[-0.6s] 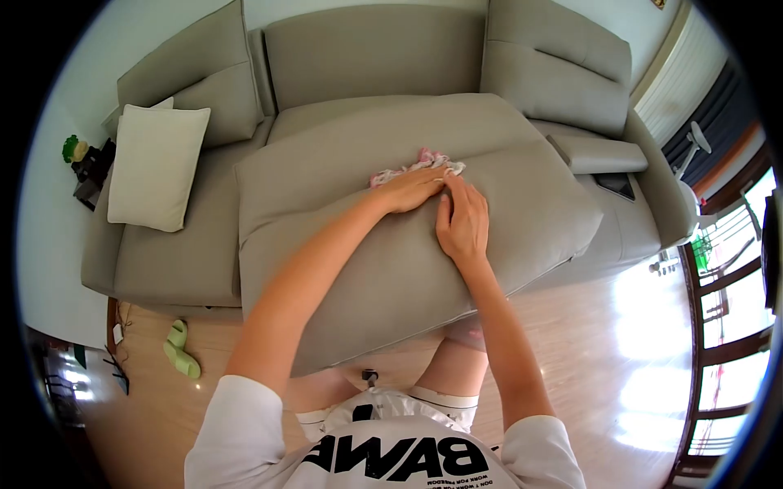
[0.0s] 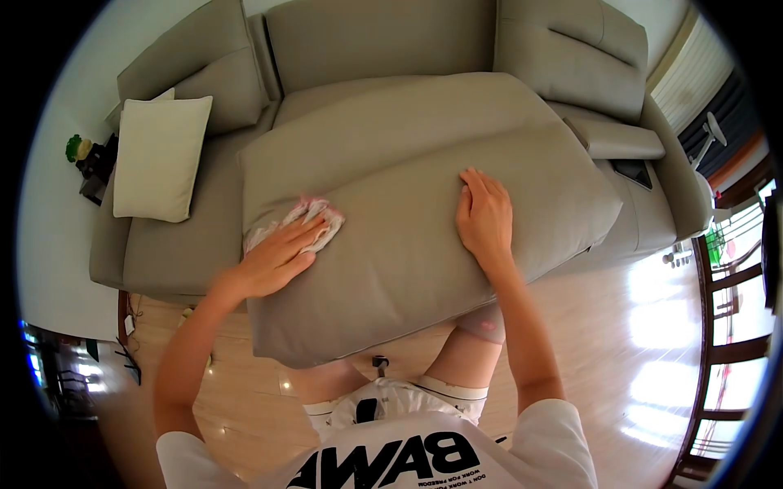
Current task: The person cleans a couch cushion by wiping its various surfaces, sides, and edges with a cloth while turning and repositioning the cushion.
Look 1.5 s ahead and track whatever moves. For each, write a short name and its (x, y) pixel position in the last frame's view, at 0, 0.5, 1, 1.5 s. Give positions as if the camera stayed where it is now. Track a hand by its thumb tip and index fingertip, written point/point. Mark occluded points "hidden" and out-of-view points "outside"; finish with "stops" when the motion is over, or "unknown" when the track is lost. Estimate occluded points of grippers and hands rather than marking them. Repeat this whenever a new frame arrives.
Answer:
pink and white cloth: (295, 230) (473, 145) (333, 280) (407, 186)
left hand: (310, 254)/(324, 226) (497, 159)/(501, 141) (346, 320)/(370, 291) (437, 208)/(448, 179)
right hand: (471, 188)/(468, 174) (514, 189)/(517, 171) (521, 197)/(514, 178) (504, 194)/(496, 180)

